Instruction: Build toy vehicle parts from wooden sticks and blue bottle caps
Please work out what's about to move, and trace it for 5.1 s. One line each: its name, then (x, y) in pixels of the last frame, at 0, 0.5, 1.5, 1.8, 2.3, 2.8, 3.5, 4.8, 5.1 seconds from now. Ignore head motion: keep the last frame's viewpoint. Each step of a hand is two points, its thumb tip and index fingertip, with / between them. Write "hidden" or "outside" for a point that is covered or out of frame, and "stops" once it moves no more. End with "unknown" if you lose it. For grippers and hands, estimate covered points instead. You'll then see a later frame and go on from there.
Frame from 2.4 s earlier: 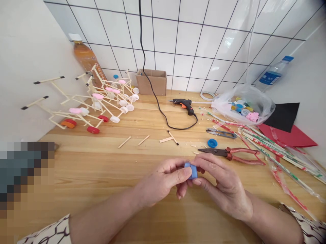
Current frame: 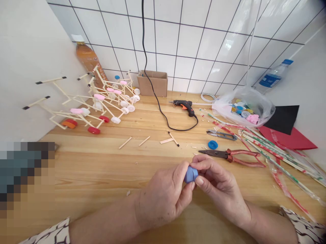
light blue bottle cap: (189, 175) (189, 174) (189, 170) (188, 171) (189, 175) (191, 177) (180, 158) (184, 163) (184, 165)
light blue bottle cap: (195, 174) (196, 173) (195, 170) (193, 169) (193, 170) (198, 182) (205, 197) (205, 192) (205, 192)
left hand: (192, 184)/(195, 179) (192, 183)/(195, 178) (197, 184)/(197, 165) (198, 184)/(189, 166) (202, 193)/(189, 171) (200, 189)/(196, 170) (185, 157)/(182, 155) (190, 174)/(189, 158) (194, 178)/(189, 161)
right hand: (197, 179)/(192, 170) (197, 178)/(193, 170) (196, 172)/(195, 167) (192, 175)/(189, 172) (191, 173)/(188, 173) (195, 166)/(193, 176) (201, 187)/(205, 198) (221, 137)/(219, 132) (221, 138)/(221, 139)

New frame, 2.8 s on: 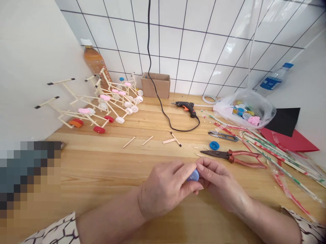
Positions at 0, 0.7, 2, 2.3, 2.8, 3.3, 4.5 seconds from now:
light blue bottle cap: (193, 176) (184, 157) (186, 161) (187, 164) (187, 165) (184, 156) (185, 159)
light blue bottle cap: (200, 181) (207, 195) (207, 191) stops
small metal thread snips: (223, 136) (223, 136) (219, 135) (219, 135) (236, 127) (202, 167) (201, 163)
left hand: (203, 187)/(198, 169) (188, 155)/(184, 154) (193, 172)/(191, 157) (196, 176)/(192, 160) (195, 178)/(199, 160) (184, 152)/(194, 154) (190, 161)/(194, 155)
right hand: (197, 165)/(195, 175) (203, 186)/(207, 197) (223, 138)/(220, 133) (222, 139)/(223, 140) (230, 130)/(233, 130) (207, 172)/(195, 170) (207, 168)/(202, 168)

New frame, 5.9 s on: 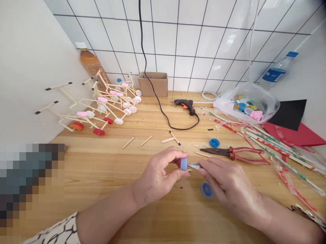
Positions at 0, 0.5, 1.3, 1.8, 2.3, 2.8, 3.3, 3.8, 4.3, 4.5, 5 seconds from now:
light blue bottle cap: (183, 164) (186, 169) (181, 155) (183, 159) (183, 160) (184, 163) (185, 168) (185, 167) (185, 166) (184, 167) (184, 169)
left hand: (190, 172)/(190, 158) (188, 176)/(195, 162) (186, 161)/(188, 149) (188, 166)/(191, 153) (189, 168)/(192, 154) (191, 171)/(192, 159) (190, 172)/(194, 166) (185, 163)/(194, 169) (185, 161)/(190, 170) (185, 161)/(190, 170) (185, 164)/(187, 176)
right hand: (202, 169)/(200, 176) (198, 171)/(199, 188) (204, 166)/(201, 171) (205, 166)/(199, 164) (203, 167)/(198, 169) (204, 168)/(198, 169) (205, 170)/(200, 172) (204, 169)/(198, 164) (204, 171)/(198, 168) (204, 171)/(198, 168) (204, 172)/(197, 170)

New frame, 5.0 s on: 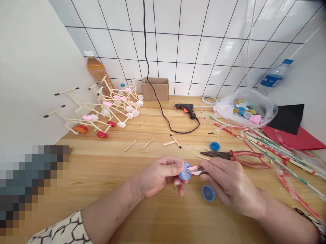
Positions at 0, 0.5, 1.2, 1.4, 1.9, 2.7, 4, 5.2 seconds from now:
light blue bottle cap: (185, 171) (186, 176) (184, 175) (184, 176) (184, 175) (184, 177) (184, 178) (185, 163)
left hand: (186, 166)/(187, 179) (189, 167)/(192, 183) (187, 163)/(189, 180) (187, 163)/(190, 180) (188, 165)/(189, 180) (186, 165)/(192, 183) (186, 166)/(193, 185) (186, 166)/(190, 159)
right hand: (204, 175)/(198, 173) (204, 176)/(199, 175) (203, 174)/(197, 174) (203, 175)/(197, 171) (203, 176)/(198, 174) (202, 177)/(198, 176) (202, 179)/(198, 179) (203, 173)/(201, 180)

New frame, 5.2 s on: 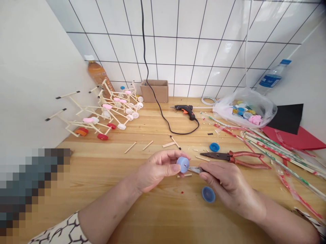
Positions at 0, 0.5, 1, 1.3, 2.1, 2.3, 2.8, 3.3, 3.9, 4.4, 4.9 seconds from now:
light blue bottle cap: (183, 164) (184, 166) (181, 159) (178, 158) (182, 195) (185, 193) stops
light blue bottle cap: (208, 195) (208, 195) (208, 195) (208, 195) (205, 181) (206, 184) (196, 187) (183, 166) (183, 171) (185, 172) (185, 176)
small metal thread snips: (200, 171) (198, 172) (206, 167) (211, 154) (211, 176) (211, 172) (202, 174) (200, 172) (200, 175) (198, 175) (197, 178)
left hand: (185, 168)/(190, 160) (187, 173)/(190, 163) (184, 165)/(186, 154) (181, 157)/(184, 153) (185, 209)/(185, 197) (194, 216)/(190, 190) (203, 201)/(201, 178) (187, 176)/(188, 161) (188, 183)/(188, 168) (191, 181)/(193, 167) (184, 176)/(195, 168)
right hand: (203, 174)/(201, 181) (200, 175)/(200, 185) (205, 169)/(204, 176) (209, 158)/(205, 158) (205, 190)/(205, 186) (211, 182)/(202, 181) (202, 182)/(199, 190) (202, 175)/(193, 172) (200, 179)/(194, 178) (202, 180)/(196, 179) (199, 178)/(197, 189)

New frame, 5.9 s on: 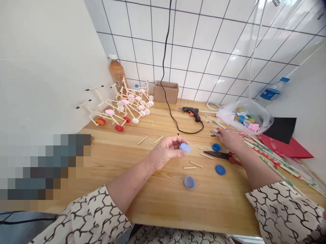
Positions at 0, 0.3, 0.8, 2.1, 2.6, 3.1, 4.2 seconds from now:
light blue bottle cap: (185, 147) (194, 165) (196, 176) (185, 144) (184, 148) (183, 156) (186, 154)
small metal thread snips: (216, 134) (224, 137) stops
short wooden stick: (190, 168) (190, 168) (190, 168) (190, 168) (187, 168) (193, 162) (198, 157)
left hand: (190, 156)/(188, 145) (201, 179)/(202, 165) (202, 200)/(204, 177) (187, 144)/(189, 142) (188, 147)/(188, 145) (188, 164)/(188, 156) (189, 159)/(191, 152)
right hand: (217, 134)/(218, 136) (205, 147)/(204, 149) (195, 174)/(194, 178) (194, 167)/(193, 171) (194, 166)/(192, 172) (200, 160)/(200, 167) (202, 158)/(203, 163)

